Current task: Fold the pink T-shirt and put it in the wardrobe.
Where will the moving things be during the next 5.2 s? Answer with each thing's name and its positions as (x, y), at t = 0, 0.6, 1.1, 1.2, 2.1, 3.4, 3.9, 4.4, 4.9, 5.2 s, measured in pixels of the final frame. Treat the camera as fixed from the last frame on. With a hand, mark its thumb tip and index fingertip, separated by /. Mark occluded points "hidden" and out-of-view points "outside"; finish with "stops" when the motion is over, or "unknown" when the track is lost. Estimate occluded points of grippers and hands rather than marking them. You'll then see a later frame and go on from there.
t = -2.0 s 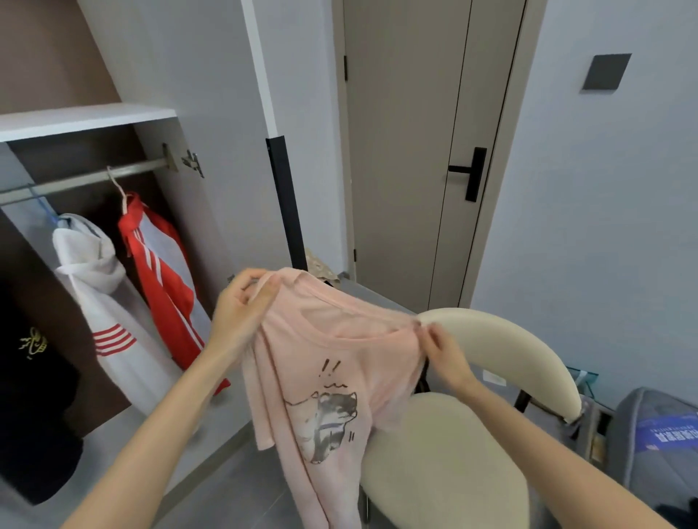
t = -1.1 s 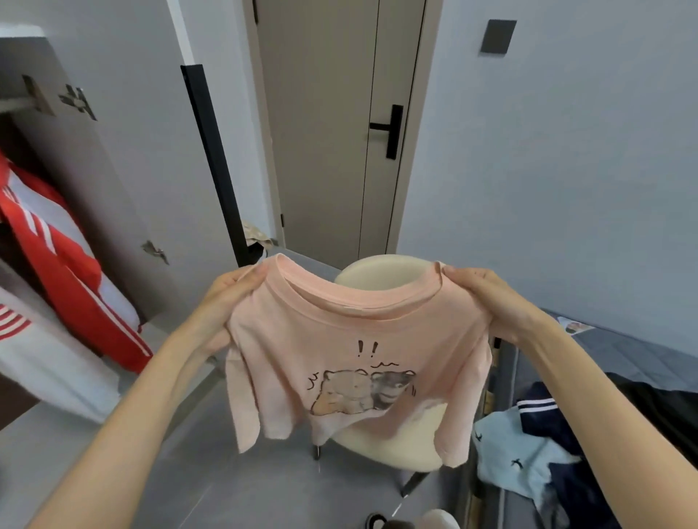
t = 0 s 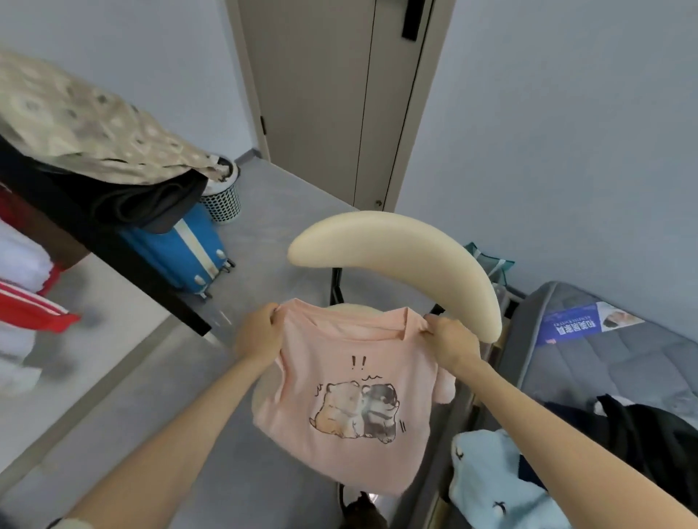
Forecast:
pink T-shirt: (354, 404) (352, 391) (354, 403) (356, 402) (368, 434) (359, 419) (359, 426) (357, 428) (360, 431) (364, 435)
left hand: (278, 307)/(280, 316) (331, 364)/(337, 349) (343, 390)/(344, 376) (354, 398)/(350, 379) (356, 464)/(359, 455) (402, 422)/(391, 383) (389, 421)/(383, 417) (359, 413)/(363, 411) (370, 421)/(364, 414) (353, 420)/(348, 411)
right hand: (431, 324)/(429, 334) (383, 359)/(381, 347) (377, 387)/(375, 369) (392, 388)/(390, 372) (441, 470)/(446, 477) (442, 371)/(447, 374) (423, 403)/(416, 393) (417, 447)/(410, 434) (433, 455)/(429, 448) (429, 458)/(418, 448)

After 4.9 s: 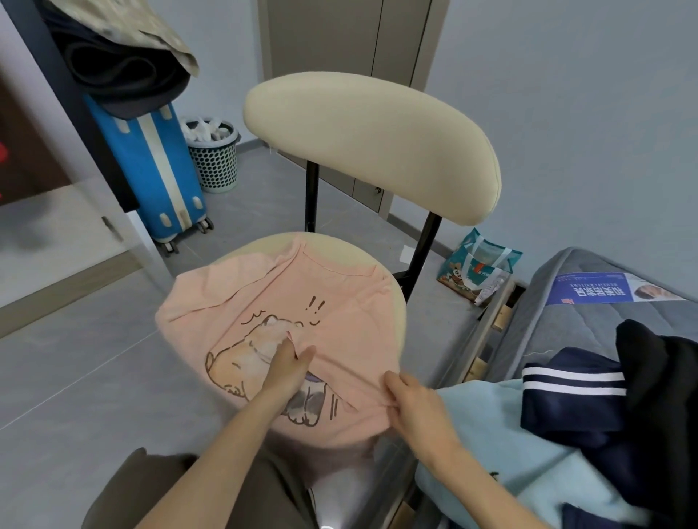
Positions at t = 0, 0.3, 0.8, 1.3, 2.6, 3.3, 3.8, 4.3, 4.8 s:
pink T-shirt: (292, 354) (295, 356) (288, 359) (283, 350) (280, 360) (266, 355) (279, 359) (275, 348) (278, 345)
left hand: (311, 347)/(306, 344) (285, 337)/(283, 326) (197, 318)/(180, 292) (160, 274)/(174, 277) (209, 338)/(211, 313) (166, 294)/(168, 283) (173, 330)/(164, 322) (165, 328)/(162, 308) (180, 326)/(183, 303)
right hand: (394, 402)/(389, 392) (386, 400)/(371, 387) (293, 341)/(282, 325) (287, 335)/(273, 320) (262, 303)/(262, 298) (248, 252)/(226, 250) (252, 297)/(262, 294) (236, 254)/(239, 258) (251, 275)/(259, 285)

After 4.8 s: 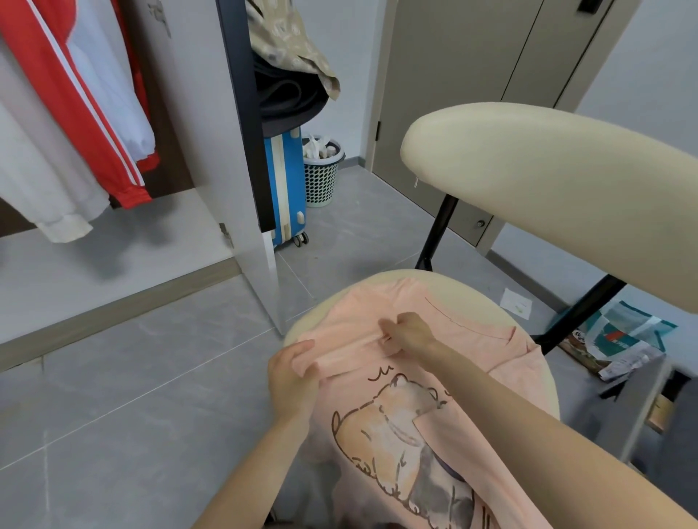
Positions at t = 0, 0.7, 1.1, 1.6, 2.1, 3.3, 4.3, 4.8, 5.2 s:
pink T-shirt: (412, 412) (412, 410) (407, 407) (403, 400) (413, 398) (428, 399) (439, 424) (425, 443) (421, 429)
left hand: (310, 368)/(316, 342) (335, 349)/(345, 327) (343, 346)/(348, 320) (355, 335)/(353, 301) (375, 328)/(377, 300) (380, 281)/(386, 287) (342, 318)/(362, 315) (321, 373)/(338, 376) (352, 317)/(387, 300)
right hand: (383, 319)/(389, 332) (384, 325)/(389, 329) (401, 318)/(403, 343) (378, 281)/(382, 281) (446, 314)/(424, 301) (531, 354)/(525, 348) (500, 382)/(526, 381) (506, 440)/(481, 437) (504, 393)/(503, 375)

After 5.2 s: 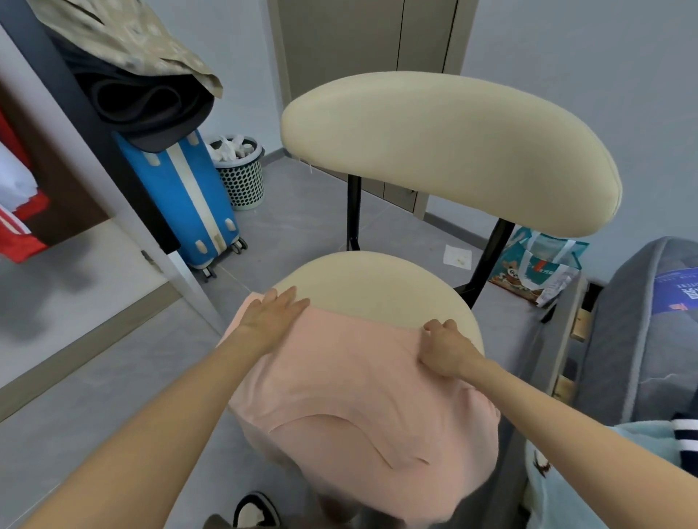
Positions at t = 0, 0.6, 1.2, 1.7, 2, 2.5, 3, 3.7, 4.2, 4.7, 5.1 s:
pink T-shirt: (360, 404) (354, 374) (359, 401) (357, 418) (358, 414) (362, 407) (364, 401) (361, 402) (357, 336) (359, 344) (357, 365)
left hand: (273, 318)/(307, 291) (244, 266)/(251, 260) (235, 342)/(253, 322) (239, 437)/(250, 401) (267, 391)/(277, 365) (317, 363)/(314, 336) (383, 373)/(378, 338) (287, 343)/(290, 317) (250, 269)/(267, 249) (251, 351)/(266, 328) (285, 373)/(299, 340)
right hand: (427, 349)/(428, 332) (447, 275)/(438, 271) (466, 324)/(457, 319) (471, 436)/(469, 426) (435, 393)/(428, 377) (472, 355)/(470, 337) (486, 321)/(480, 327) (413, 354)/(411, 328) (443, 265)/(433, 262) (468, 354)/(458, 349) (428, 370)/(421, 347)

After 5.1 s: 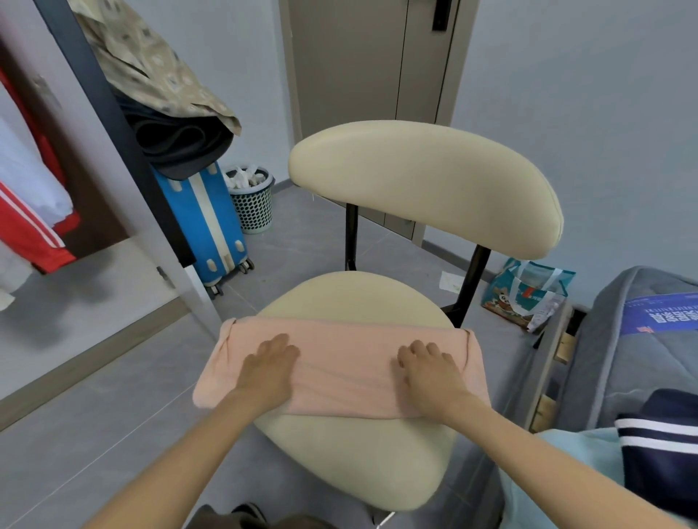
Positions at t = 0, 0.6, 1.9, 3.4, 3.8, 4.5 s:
pink T-shirt: (345, 369) (340, 370) (346, 369) (343, 368) (339, 379) (355, 404)
left hand: (280, 373)/(294, 345) (324, 351)/(315, 327) (259, 329)/(259, 312) (327, 343)/(336, 326) (315, 356)/(316, 335) (331, 420)/(319, 410)
right hand: (407, 374)/(402, 355) (437, 340)/(444, 326) (336, 351)/(331, 329) (345, 417)/(331, 390) (379, 380)/(373, 375) (372, 438)/(401, 441)

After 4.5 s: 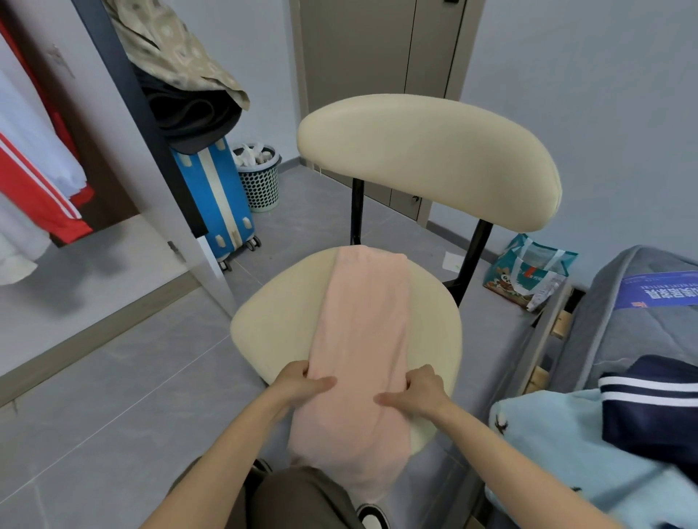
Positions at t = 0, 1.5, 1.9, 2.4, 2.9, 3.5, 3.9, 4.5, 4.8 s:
pink T-shirt: (358, 365) (392, 377) (388, 322) (390, 346) (385, 345) (382, 346) (341, 302) (42, 100) outside
left hand: (335, 378)/(324, 371) (351, 294)/(333, 291) (347, 289)/(343, 279) (350, 331)/(347, 319) (371, 334)/(371, 306) (362, 325)/(340, 303) (315, 288)/(298, 265) outside unknown
right hand: (373, 396)/(400, 399) (437, 292)/(453, 293) (439, 287)/(438, 279) (443, 340)/(431, 320) (394, 342)/(402, 312) (404, 325)/(421, 302) (365, 285)/(384, 254) (105, 77)/(118, 12) outside

